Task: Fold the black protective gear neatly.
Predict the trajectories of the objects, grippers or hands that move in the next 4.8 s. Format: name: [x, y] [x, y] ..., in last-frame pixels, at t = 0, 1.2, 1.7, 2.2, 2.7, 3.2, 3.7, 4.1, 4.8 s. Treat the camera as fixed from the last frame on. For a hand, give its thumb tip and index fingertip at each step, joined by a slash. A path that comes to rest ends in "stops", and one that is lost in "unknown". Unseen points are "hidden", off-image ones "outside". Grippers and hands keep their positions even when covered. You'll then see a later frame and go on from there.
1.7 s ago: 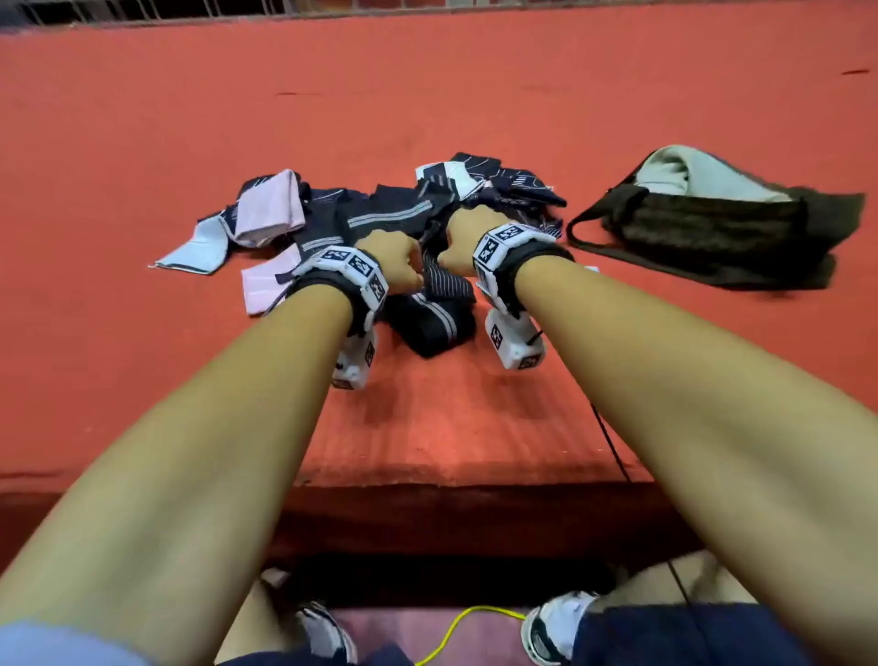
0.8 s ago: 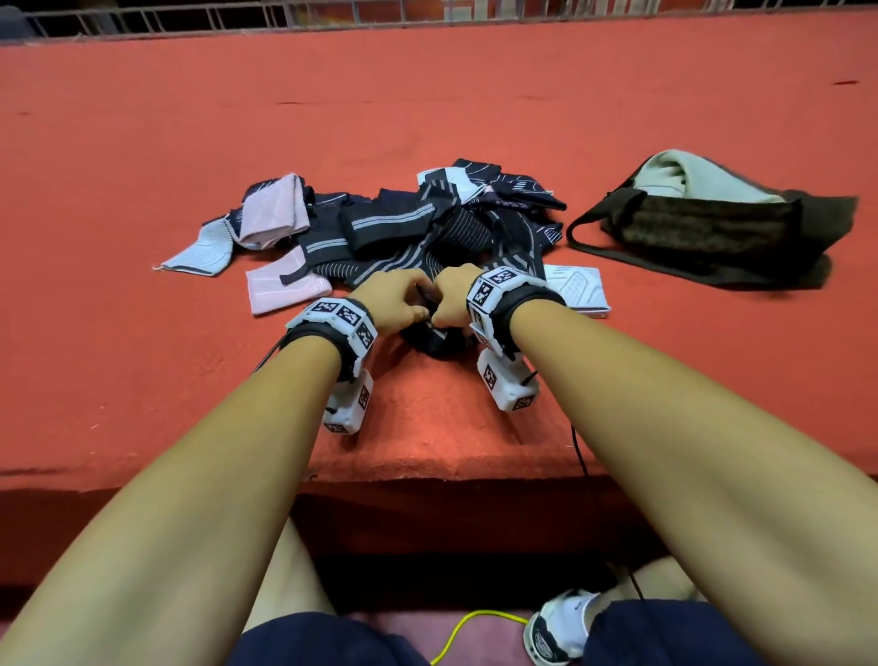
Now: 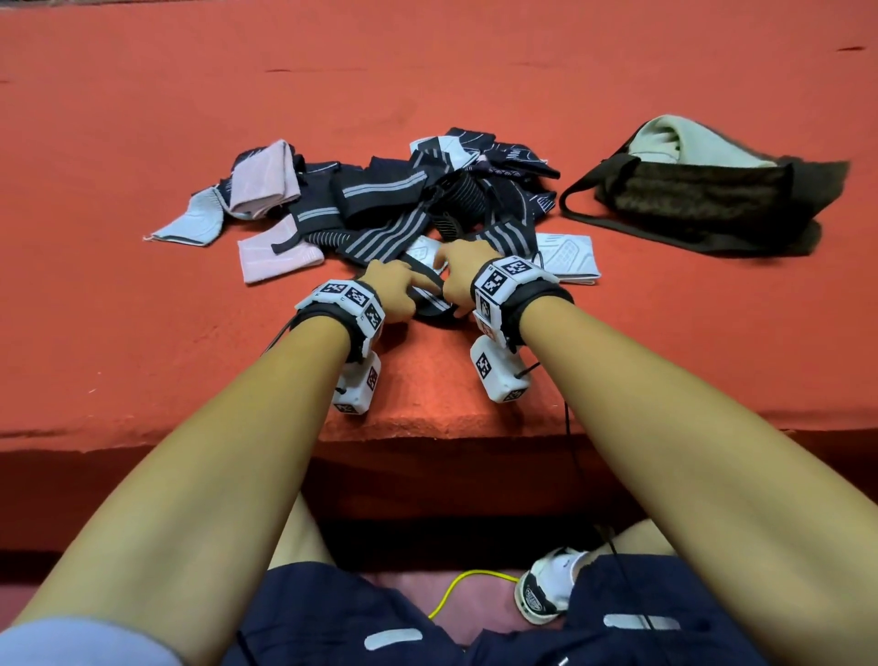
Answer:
black wrist wrap with grey stripe: [431, 302] [440, 316] [473, 348] [470, 356] [456, 354] [465, 336] [448, 346] [443, 305] [446, 335]
left hand: [405, 309]/[442, 293] [423, 314]/[444, 308] [453, 352]/[464, 333] [456, 372]/[462, 327] [384, 349]/[410, 327] [401, 333]/[418, 325] [435, 339]/[452, 331] [377, 319]/[385, 290] [405, 287]/[412, 288]
right hand: [445, 286]/[439, 263] [459, 308]/[458, 283] [511, 339]/[504, 294] [487, 336]/[493, 320] [500, 337]/[500, 306] [511, 327]/[532, 324] [447, 357]/[455, 342] [508, 298]/[496, 300] [472, 290]/[473, 303]

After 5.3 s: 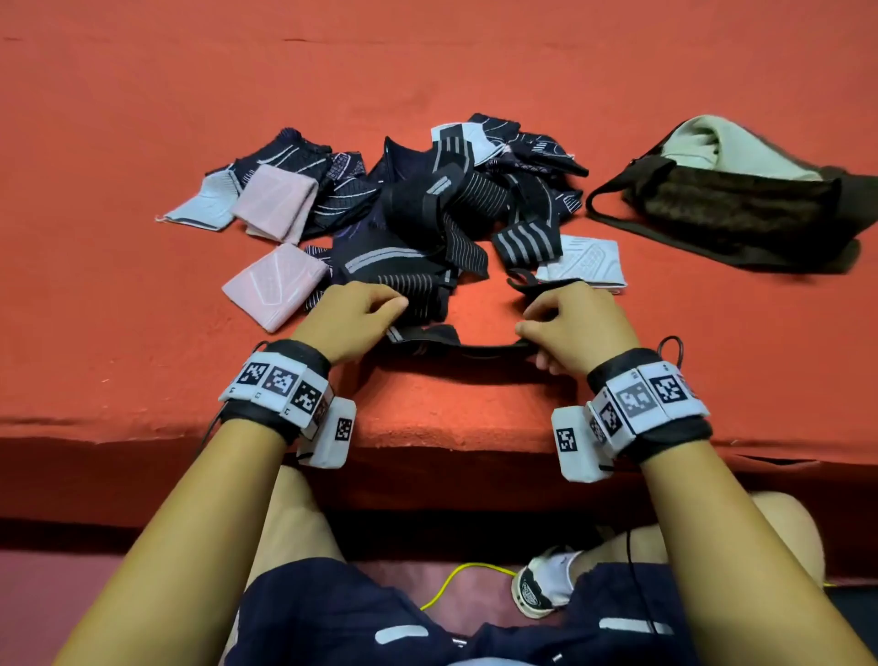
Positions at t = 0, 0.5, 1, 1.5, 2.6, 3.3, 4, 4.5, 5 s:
black wrist wrap with grey stripe: [460, 345] [456, 332] [445, 338] [545, 334] stops
navy patterned support sleeve: hidden hidden [338, 241] [338, 241] [342, 251] [335, 244] [349, 247] [353, 250] [363, 254]
left hand: [405, 303]/[407, 308] [344, 313]/[370, 281] [395, 295]/[379, 312] [373, 330]/[407, 276] [365, 298]/[379, 280] [371, 303]/[375, 274] [377, 290]/[385, 285] [390, 303]/[397, 290] [379, 292]/[386, 290]
right hand: [522, 325]/[522, 330] [548, 329]/[553, 334] [441, 310]/[455, 322] [379, 347]/[426, 307] [395, 300]/[399, 280] [378, 286]/[395, 292] [402, 296]/[405, 308] [403, 290]/[408, 306] [411, 303]/[424, 312]

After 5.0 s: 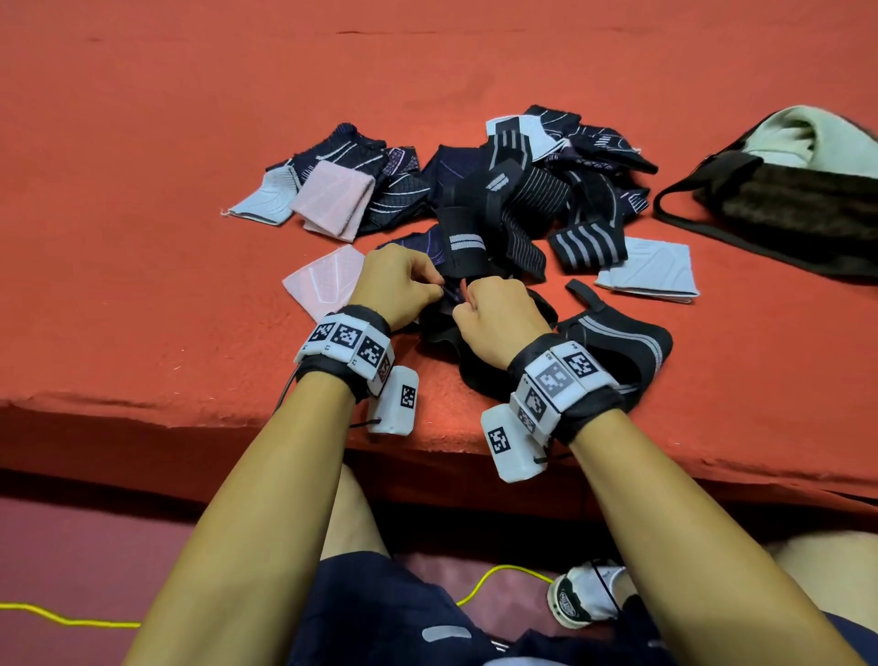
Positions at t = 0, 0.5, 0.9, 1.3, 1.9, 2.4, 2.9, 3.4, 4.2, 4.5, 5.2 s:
black wrist wrap with grey stripe: [610, 350] [487, 378] [479, 378] [473, 377] [478, 368] [476, 374] [467, 370] [464, 371] [483, 373] [460, 370] [465, 360]
navy patterned support sleeve: [423, 255] [424, 275] [424, 282] [419, 283] [424, 257] [432, 295] [414, 284] [406, 303] [432, 295] [429, 294] [420, 352]
left hand: [435, 293]/[442, 292] [418, 288]/[420, 282] [412, 289]/[416, 282] [409, 288]/[412, 280] [443, 313]/[473, 279] [443, 300]/[443, 296] [414, 265]/[408, 264] [406, 258]/[404, 240] [428, 291]/[446, 296] [434, 265]/[430, 239] [424, 365]/[394, 330]
right hand: [467, 306]/[482, 317] [461, 312]/[480, 320] [461, 315]/[480, 326] [457, 321]/[476, 331] [450, 298]/[456, 320] [466, 307]/[479, 324] [463, 316]/[480, 333] [443, 305]/[470, 337] [474, 315]/[491, 342] [453, 325]/[460, 356] [496, 349]/[482, 350]

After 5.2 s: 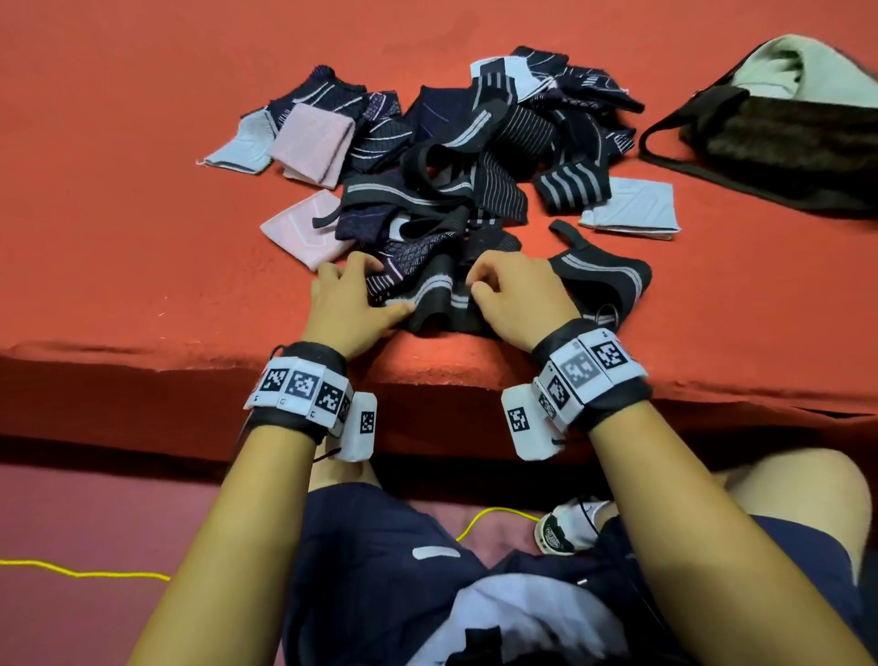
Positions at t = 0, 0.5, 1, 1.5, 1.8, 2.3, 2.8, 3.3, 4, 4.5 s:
black wrist wrap with grey stripe: [450, 299] [481, 306] [449, 319] [448, 322] [459, 321] [467, 315] [470, 284] [485, 309] [503, 312] [525, 316]
left hand: [410, 307]/[379, 274] [387, 304]/[368, 267] [298, 276]/[286, 257] [306, 296]/[304, 262] [292, 309]/[331, 295] [303, 305]/[323, 291] [303, 272]/[290, 274] [332, 301]/[319, 292] [422, 309]/[418, 277] [500, 338]/[495, 291]
right hand: [480, 286]/[466, 288] [558, 307]/[562, 284] [553, 292]/[567, 262] [556, 297]/[554, 276] [595, 276]/[570, 261] [641, 291]/[606, 288] [671, 267]/[641, 244] [665, 275]/[637, 252] [604, 313]/[611, 286] [642, 315]/[640, 294]

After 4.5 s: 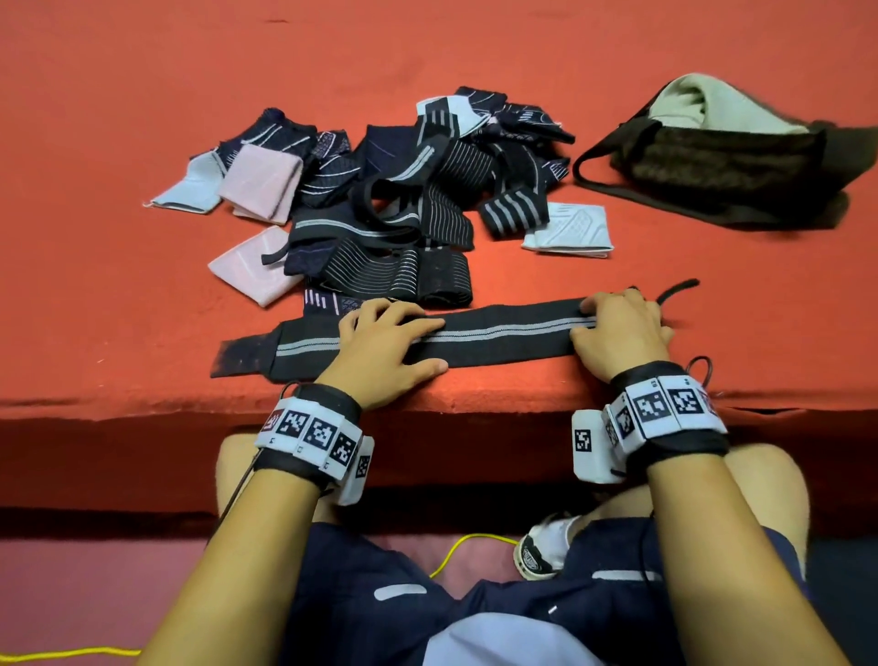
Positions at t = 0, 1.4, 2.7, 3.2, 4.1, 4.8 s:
black wrist wrap with grey stripe: [473, 336] [417, 326] [364, 339] [429, 340] [548, 330] [534, 330]
left hand: [450, 360]/[443, 315] [332, 298]/[327, 284] [294, 341]/[286, 331] [358, 336]/[355, 323] [442, 334]/[433, 315] [369, 315]/[376, 315]
right hand: [582, 328]/[580, 308] [353, 381]/[328, 399] [429, 313]/[427, 297] [498, 317]/[488, 297] [435, 370]/[434, 335] [422, 372]/[421, 340]

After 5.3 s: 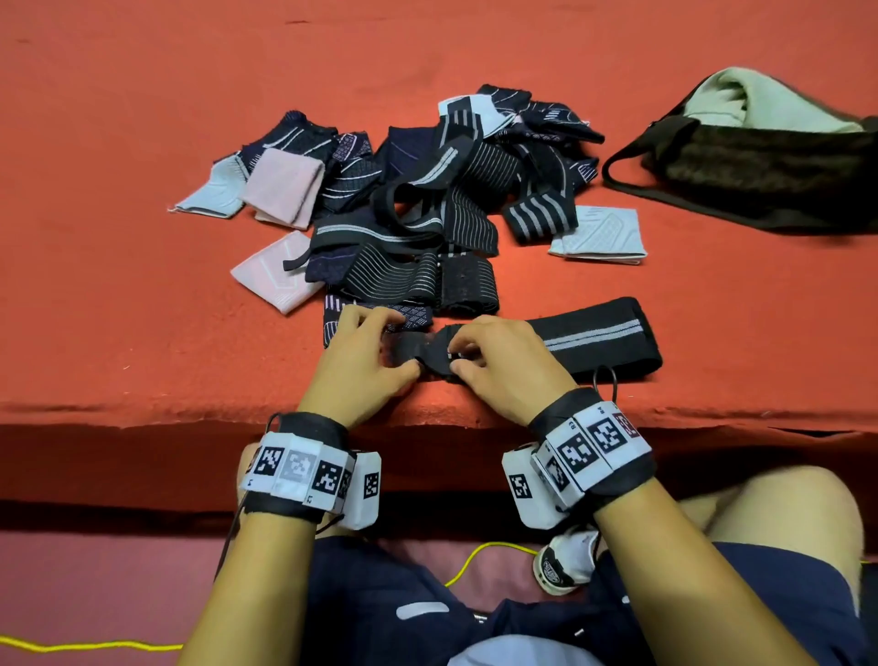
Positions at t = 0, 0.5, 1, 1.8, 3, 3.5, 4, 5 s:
black wrist wrap with grey stripe: [556, 343] [574, 340] [606, 340] [566, 342] [515, 337] [544, 325] [576, 342] [549, 348]
left hand: [417, 364]/[406, 320] [465, 325]/[452, 297] [486, 333]/[495, 318] [489, 349]/[484, 329] [442, 314]/[427, 294] [567, 321]/[541, 290] [598, 333]/[573, 306] [523, 324]/[525, 308]
right hand: [452, 364]/[446, 352] [465, 361]/[460, 352] [511, 332]/[503, 330] [523, 339]/[499, 328] [475, 356]/[461, 343] [564, 337]/[553, 330] [598, 336]/[580, 342] [587, 329]/[603, 349]

